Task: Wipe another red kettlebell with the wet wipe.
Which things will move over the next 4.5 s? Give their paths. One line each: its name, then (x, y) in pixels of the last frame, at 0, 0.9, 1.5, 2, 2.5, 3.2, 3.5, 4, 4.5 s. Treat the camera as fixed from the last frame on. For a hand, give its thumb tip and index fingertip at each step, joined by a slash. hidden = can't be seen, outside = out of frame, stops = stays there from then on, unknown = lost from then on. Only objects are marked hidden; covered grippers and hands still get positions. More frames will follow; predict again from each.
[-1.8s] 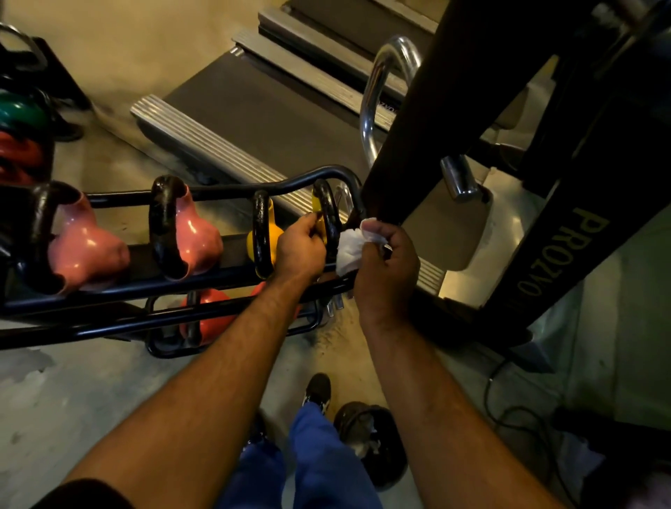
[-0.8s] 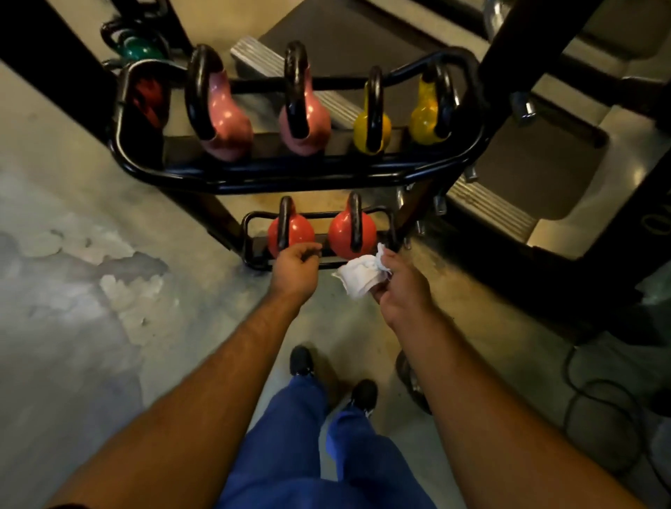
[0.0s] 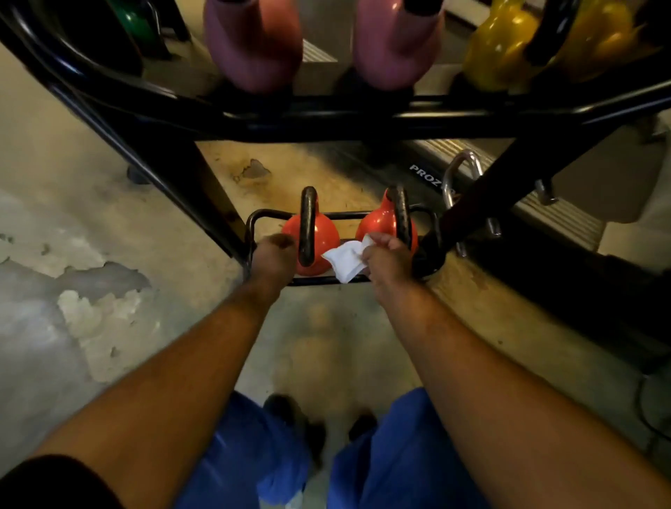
white wet wipe: (348, 259) (307, 227) (299, 218) (308, 204) (316, 193) (318, 194) (314, 193) (308, 207) (309, 213)
left hand: (296, 247)/(302, 250) (299, 236)/(299, 222) (303, 240)/(303, 225) (305, 242)/(302, 221) (303, 241)/(300, 231) (306, 239)/(307, 237) (306, 238)/(306, 237) (305, 241)/(305, 234) (295, 241)/(296, 234)
right hand: (360, 251)/(365, 235) (317, 236)/(305, 220) (306, 221)/(298, 208) (315, 207)/(306, 193) (317, 200)/(316, 185) (320, 199)/(317, 186) (317, 195)/(310, 183) (310, 212)/(297, 203) (307, 225)/(292, 217)

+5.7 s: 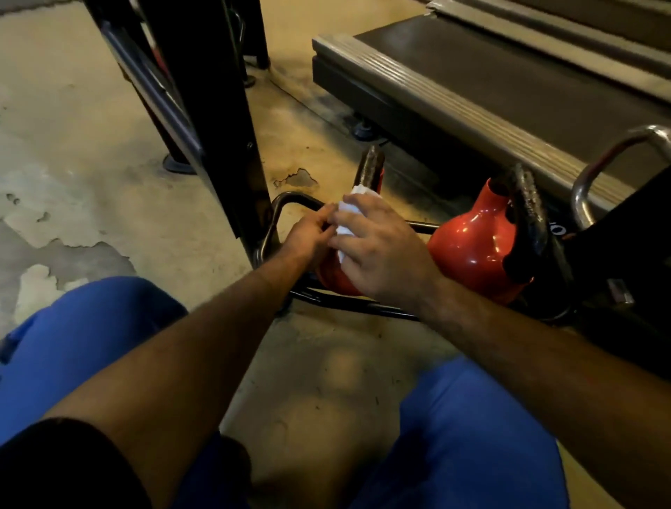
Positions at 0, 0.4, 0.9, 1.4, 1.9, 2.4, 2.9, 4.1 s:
white wet wipe: (352, 210) (346, 213) (341, 177) (348, 186) (353, 166) (352, 167) (349, 162) (341, 231)
left hand: (343, 226)/(351, 218) (346, 221)/(351, 211) (345, 207)/(346, 196) (345, 194)/(346, 196) (342, 197)/(343, 196) (342, 199)/(344, 194) (344, 194)/(346, 193) (344, 204)/(345, 194)
right hand: (343, 253)/(336, 245) (343, 267)/(345, 261) (325, 217)/(344, 218) (338, 184)/(355, 183) (350, 168)/(365, 176) (345, 165)/(357, 174) (334, 194)/(343, 200) (334, 228)/(341, 232)

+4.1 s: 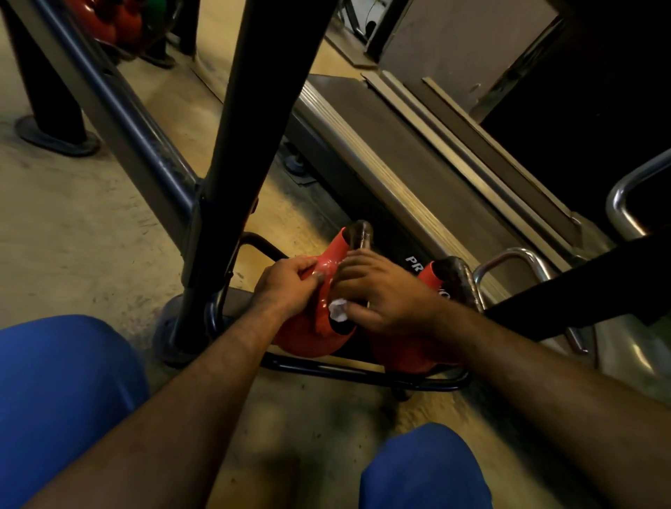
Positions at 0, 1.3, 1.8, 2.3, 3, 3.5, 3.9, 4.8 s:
white wet wipe: (339, 309) (357, 294) (358, 309) (365, 317) (361, 318) (378, 299) (374, 298) (373, 250)
right hand: (335, 307)/(334, 306) (346, 319)/(346, 285) (356, 324)/(361, 288) (367, 295)/(352, 295) (357, 309)/(341, 302) (393, 284)/(376, 278) (425, 262)/(350, 274) (442, 212)/(372, 238)

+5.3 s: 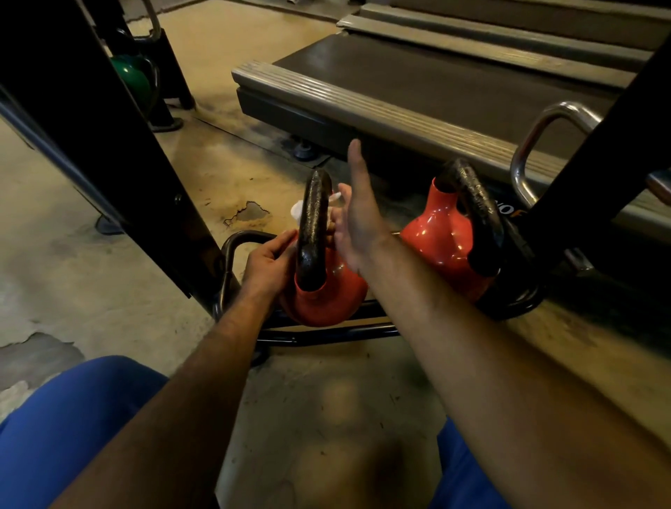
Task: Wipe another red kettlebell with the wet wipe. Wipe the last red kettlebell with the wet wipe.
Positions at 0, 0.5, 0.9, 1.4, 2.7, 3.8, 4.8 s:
white wet wipe: (327, 203) (327, 254) (330, 194) (298, 227) (457, 264) (460, 208) (472, 211)
left hand: (301, 243)/(299, 231) (302, 242)/(298, 230) (302, 243)/(298, 230) (303, 243)/(298, 236) (398, 314)/(402, 307) (443, 236)/(428, 213) (444, 234)/(427, 210)
right hand: (343, 145)/(326, 183) (328, 214)/(318, 218) (372, 134)/(330, 191) (349, 169)/(311, 204) (454, 263)/(462, 256) (473, 249)/(467, 206) (479, 262)/(465, 247)

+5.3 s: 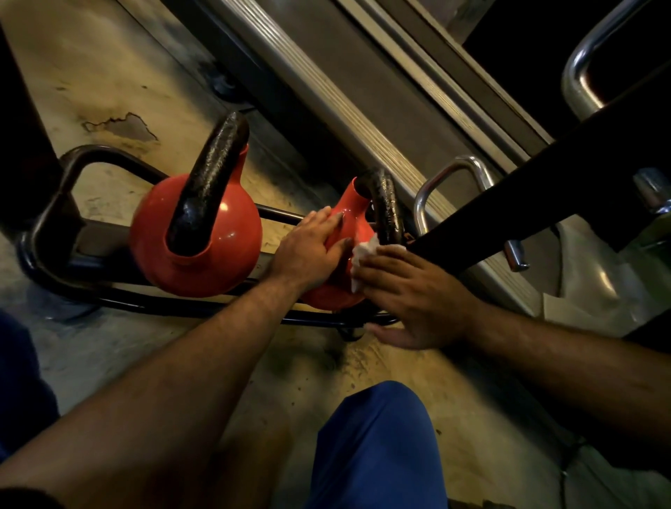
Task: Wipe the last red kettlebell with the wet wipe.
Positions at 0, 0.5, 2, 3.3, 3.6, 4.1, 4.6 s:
white wet wipe: (365, 255) (373, 193) (360, 176) (387, 237) (388, 247) (387, 257) (399, 275)
left hand: (347, 235)/(339, 206) (350, 236)/(339, 206) (349, 234)/(340, 210) (346, 240)/(343, 210) (347, 242)/(343, 212) (349, 249)/(340, 213) (351, 236)/(337, 214)
right hand: (366, 319)/(358, 277) (361, 262)/(356, 234) (363, 184)/(360, 190) (387, 280)/(370, 251) (366, 296)/(369, 267) (377, 289)/(381, 266) (403, 274)/(405, 263)

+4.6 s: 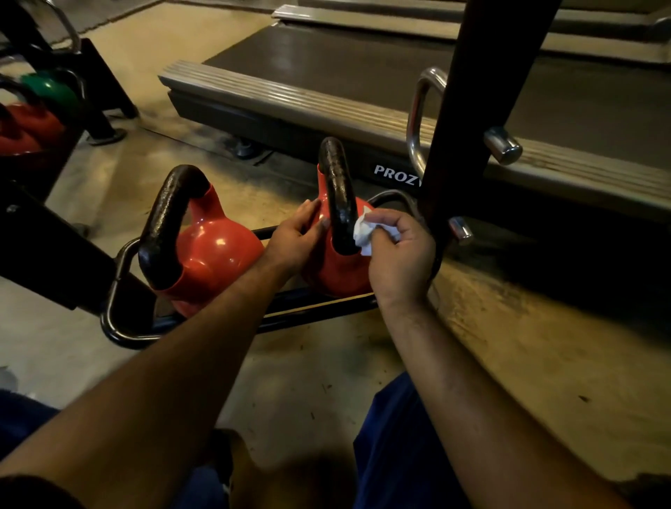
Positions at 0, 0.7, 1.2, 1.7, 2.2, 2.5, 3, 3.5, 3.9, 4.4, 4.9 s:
white wet wipe: (370, 231) (359, 223) (367, 204) (350, 162) (343, 151) (348, 133) (349, 132) (352, 150) (328, 144) (328, 156) (339, 191)
left hand: (331, 217)/(324, 203) (332, 216)/(326, 201) (334, 210)/(336, 204) (332, 220)/(334, 206) (335, 218)/(330, 207) (325, 220)/(331, 210) (329, 217)/(336, 213) (325, 221)/(331, 219) (324, 223)/(330, 216) (326, 219)/(332, 204) (330, 219)/(331, 211)
right hand: (376, 228)/(368, 216) (355, 239)/(359, 204) (325, 260)/(353, 207) (334, 210)/(336, 168) (347, 201)/(325, 168) (339, 170)/(329, 138) (357, 151)/(341, 132) (369, 128)/(338, 138) (337, 124)/(313, 132) (335, 164)/(316, 156) (349, 207)/(330, 192)

